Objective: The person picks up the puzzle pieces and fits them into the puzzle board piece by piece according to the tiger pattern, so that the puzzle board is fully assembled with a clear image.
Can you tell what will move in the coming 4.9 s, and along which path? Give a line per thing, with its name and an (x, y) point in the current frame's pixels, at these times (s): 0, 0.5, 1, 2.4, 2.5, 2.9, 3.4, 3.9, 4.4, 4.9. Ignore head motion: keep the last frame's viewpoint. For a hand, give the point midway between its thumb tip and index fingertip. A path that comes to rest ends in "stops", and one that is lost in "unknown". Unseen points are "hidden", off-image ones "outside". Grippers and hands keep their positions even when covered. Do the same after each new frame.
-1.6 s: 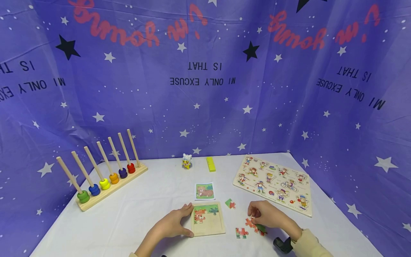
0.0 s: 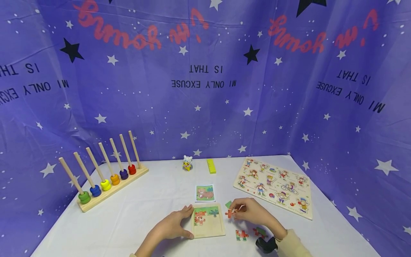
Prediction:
orange jigsaw piece: (231, 213) (221, 215) (213, 218) (207, 222) stops
right hand: (231, 215) (219, 217) (210, 215) (205, 216) (205, 216) (203, 223) (203, 223) (204, 221) (210, 214) (223, 203)

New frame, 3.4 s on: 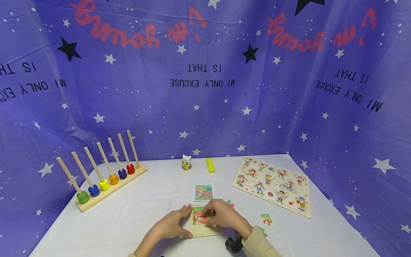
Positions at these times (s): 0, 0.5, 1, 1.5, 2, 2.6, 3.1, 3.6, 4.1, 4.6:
orange and teal jigsaw piece: (240, 233) (240, 233) (240, 233) (240, 233) (240, 233) (240, 233) (239, 234) (240, 230) (236, 227) (229, 222)
right hand: (202, 222) (203, 220) (209, 213) (222, 202) (230, 204) (238, 215) (237, 233) (236, 234) (233, 228) (225, 222)

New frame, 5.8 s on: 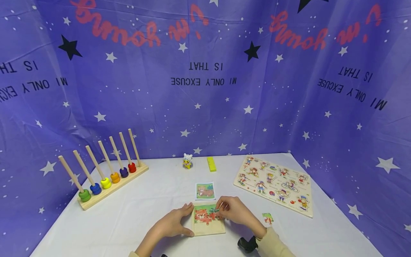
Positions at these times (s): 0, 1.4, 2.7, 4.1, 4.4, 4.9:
right hand: (217, 213) (213, 218) (214, 217) (254, 211) (261, 218) (266, 221)

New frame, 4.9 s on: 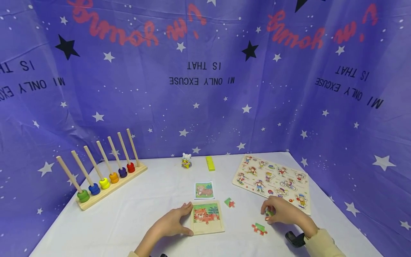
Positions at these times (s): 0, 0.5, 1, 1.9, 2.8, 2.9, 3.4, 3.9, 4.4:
green corner jigsaw piece: (269, 213) (268, 214) (259, 212) (231, 213) (210, 221) (209, 222) (201, 225) stops
right hand: (264, 220) (265, 219) (256, 212) (228, 212) (207, 219) (205, 219) (197, 222) stops

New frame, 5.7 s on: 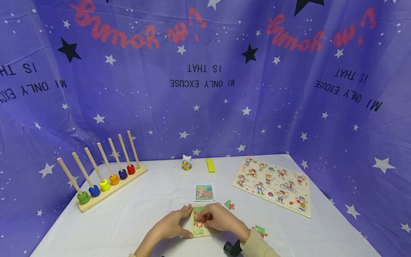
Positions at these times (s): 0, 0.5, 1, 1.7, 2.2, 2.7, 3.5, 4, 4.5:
right hand: (200, 224) (200, 224) (199, 225) (199, 224) (199, 224) (197, 224) (198, 224) (202, 224) (222, 216)

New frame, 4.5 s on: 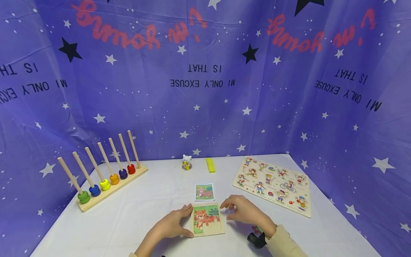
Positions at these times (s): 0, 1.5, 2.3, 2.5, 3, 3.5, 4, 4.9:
green and orange edge jigsaw piece: (258, 231) (259, 228) (235, 227) (229, 225) (215, 224) (208, 224) stops
right hand: (223, 215) (257, 234) (232, 228) (226, 227) (216, 223) (207, 223) (206, 226) (205, 226)

